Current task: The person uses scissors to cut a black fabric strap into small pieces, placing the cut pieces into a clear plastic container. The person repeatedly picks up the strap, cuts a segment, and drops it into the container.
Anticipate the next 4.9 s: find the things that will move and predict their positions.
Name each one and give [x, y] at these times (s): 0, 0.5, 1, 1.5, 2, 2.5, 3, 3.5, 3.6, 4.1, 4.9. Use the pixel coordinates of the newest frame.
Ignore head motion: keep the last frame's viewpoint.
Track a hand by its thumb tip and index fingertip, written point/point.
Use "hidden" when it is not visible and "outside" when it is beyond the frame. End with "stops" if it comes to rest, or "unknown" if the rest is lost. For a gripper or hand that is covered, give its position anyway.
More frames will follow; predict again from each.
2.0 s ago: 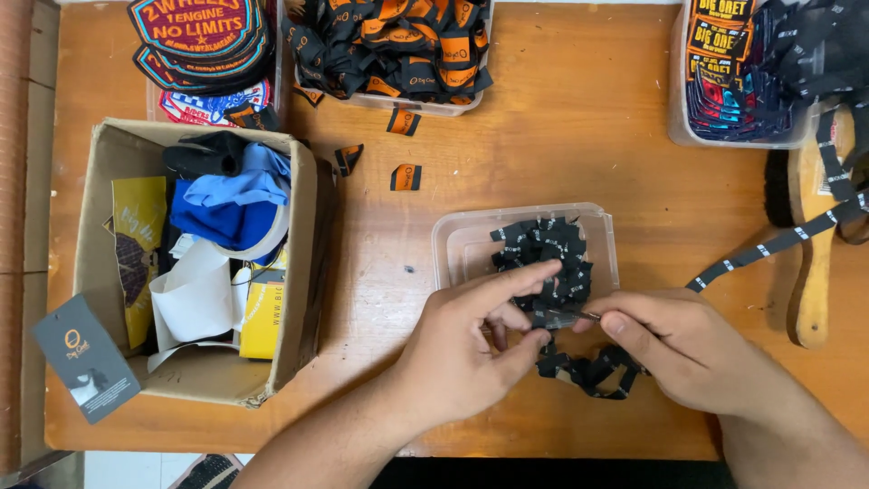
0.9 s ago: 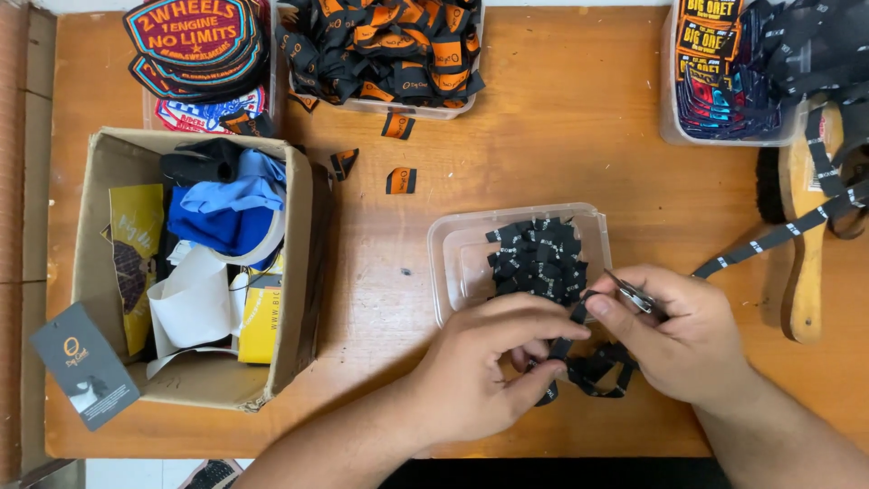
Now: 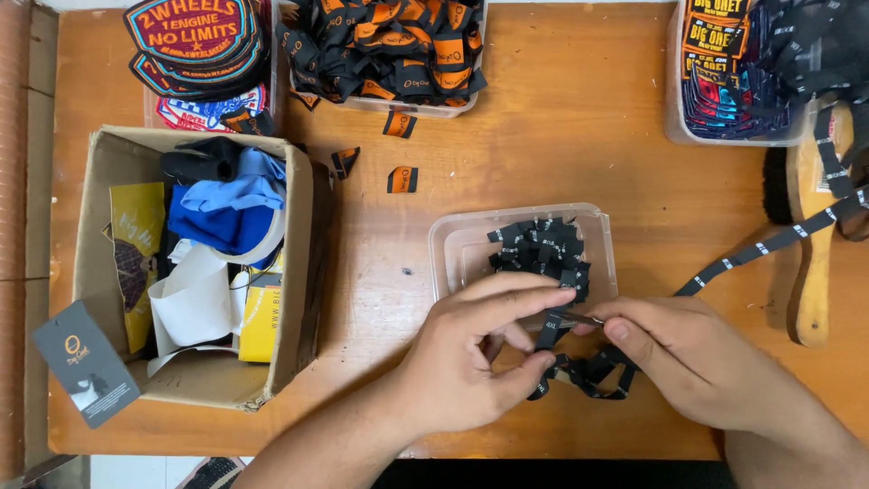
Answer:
small metal thread scissors: [584, 319] [584, 320] [584, 321] [583, 319] [583, 319] [609, 320] [602, 322] [605, 331] [613, 325] [629, 304] [624, 343]
left hand: [552, 354]/[569, 294] [553, 357]/[571, 296] [553, 357]/[572, 296] [552, 358]/[571, 296] [551, 358]/[572, 294] [543, 344]/[560, 269] [534, 336]/[537, 249] [544, 350]/[555, 251] [565, 369]/[558, 248] [560, 366]/[569, 269] [544, 338]/[558, 325]
right hand: [615, 329]/[580, 325] [613, 328]/[580, 332] [613, 330]/[577, 333] [612, 327]/[576, 330] [608, 327]/[577, 330] [582, 337]/[572, 312] [574, 333]/[558, 295] [574, 339]/[562, 324] [575, 337]/[575, 328] [600, 308]/[603, 320] [590, 361]/[576, 360]

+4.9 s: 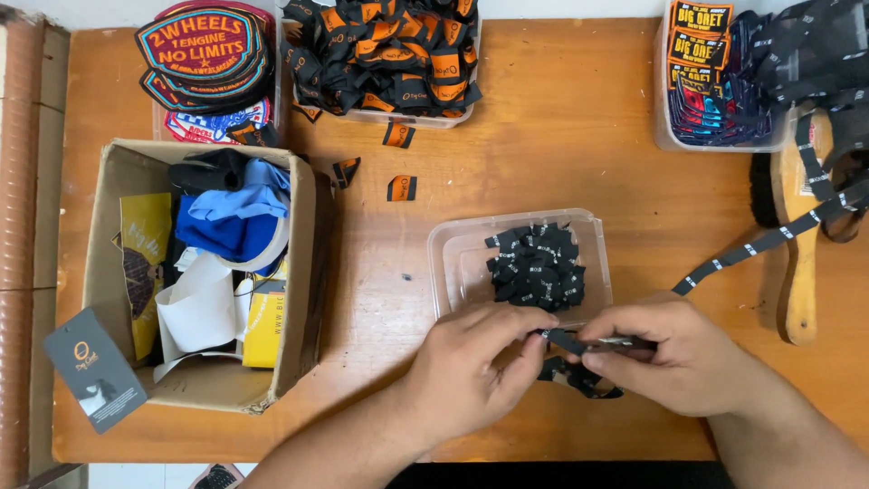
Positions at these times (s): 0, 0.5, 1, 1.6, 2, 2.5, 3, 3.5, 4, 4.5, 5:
small metal thread scissors: [618, 342] [612, 334] [597, 342] [632, 316] [623, 316] [604, 349] [624, 307] [616, 304] [619, 308] [583, 318] [574, 327]
long black fabric strap with white marks: [581, 375] [579, 375] [570, 374] [592, 363] [597, 365] [584, 377] [593, 370] [589, 369] [594, 366] [590, 366] [588, 368]
small black fabric piece: hidden [533, 305] [509, 291] hidden hidden hidden hidden hidden hidden hidden hidden
left hand: [540, 337]/[552, 324] [544, 329]/[546, 322] [524, 315]/[524, 310] [570, 373]/[577, 294] [578, 377]/[570, 316] [564, 350]/[578, 329] [550, 339]/[557, 298] [561, 344]/[571, 312] [545, 332]/[558, 298] [540, 339]/[559, 304] [546, 346]/[561, 305]
right hand: [586, 361]/[572, 360] [569, 352]/[566, 324] [563, 359]/[548, 338] [597, 325]/[577, 315] [589, 323]/[570, 318] [569, 357]/[551, 354] [592, 318]/[573, 301] [580, 312]/[582, 316] [645, 309]/[596, 296] [609, 325]/[585, 333] [601, 331]/[582, 347]

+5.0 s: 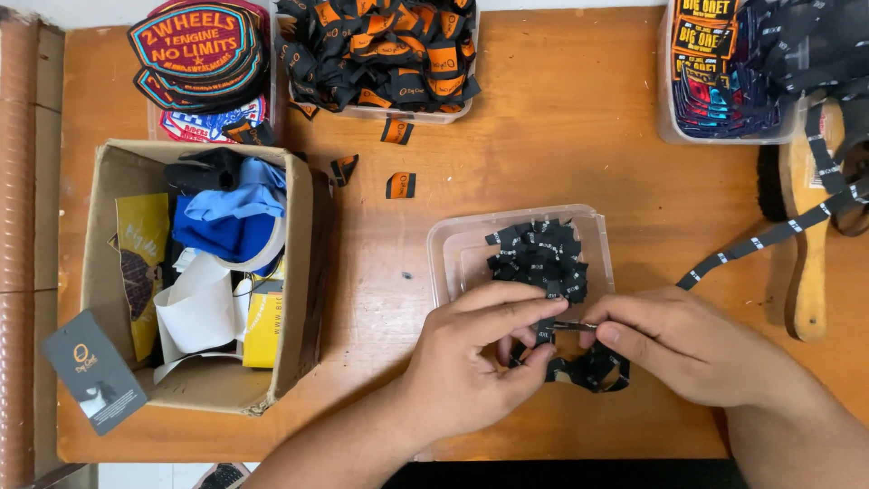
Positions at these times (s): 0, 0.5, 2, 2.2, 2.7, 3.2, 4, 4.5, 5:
small metal thread scissors: [577, 326] [576, 327] [593, 309] [616, 308] [617, 306] [622, 305] [577, 315] stops
left hand: [548, 346]/[563, 305] [551, 350]/[566, 309] [523, 319]/[526, 266] [533, 323]/[535, 263] [558, 351]/[554, 304] [557, 348]/[573, 328] [546, 345]/[558, 295] stops
right hand: [604, 330]/[585, 346] [603, 330]/[579, 348] [613, 310]/[576, 314] [588, 334]/[573, 304] [578, 313]/[576, 312] [596, 314]/[576, 281] [599, 317]/[572, 329] stops

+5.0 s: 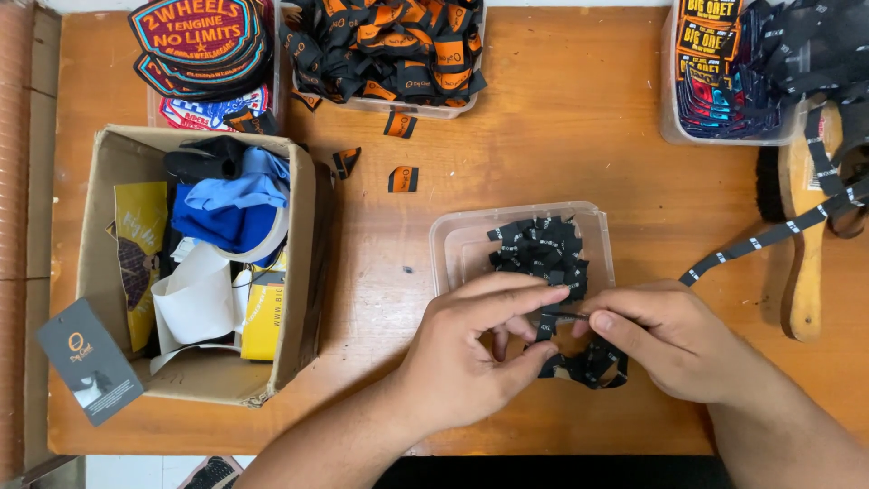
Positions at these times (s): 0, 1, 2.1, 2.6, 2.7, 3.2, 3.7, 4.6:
small metal thread scissors: [573, 315] [575, 312] [599, 318] [620, 303] [624, 302] [582, 313] [576, 318] [575, 317]
left hand: [551, 345]/[567, 293] [554, 344]/[565, 286] [560, 346]/[563, 277] [561, 353]/[578, 323] [555, 344]/[571, 309] [550, 338]/[562, 289] [549, 341]/[564, 296] [551, 341]/[567, 294]
right hand: [597, 317]/[569, 328] [597, 314]/[574, 328] [568, 333]/[567, 325] [587, 308]/[579, 298] [603, 313]/[583, 284] [605, 318]/[570, 315] [600, 324]/[569, 322] [598, 322]/[566, 321]

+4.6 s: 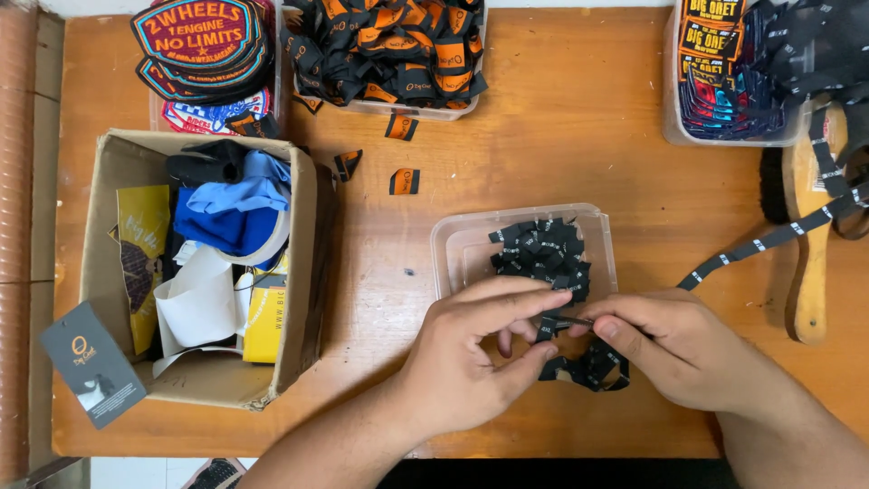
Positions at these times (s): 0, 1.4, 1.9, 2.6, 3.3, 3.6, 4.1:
small metal thread scissors: [577, 321] [601, 319] [620, 304] [583, 318] [578, 320] [577, 320] [580, 312]
left hand: [553, 345]/[569, 298] [562, 355]/[565, 273] [567, 371]/[582, 322] [563, 352]/[568, 294] [561, 357]/[571, 298] [558, 359]/[570, 299] [552, 346]/[553, 263]
right hand: [601, 326]/[568, 325] [567, 333]/[567, 325] [594, 311]/[574, 277] [608, 322]/[575, 330] [604, 322]/[572, 330] [604, 324]/[572, 330] [603, 316]/[576, 327]

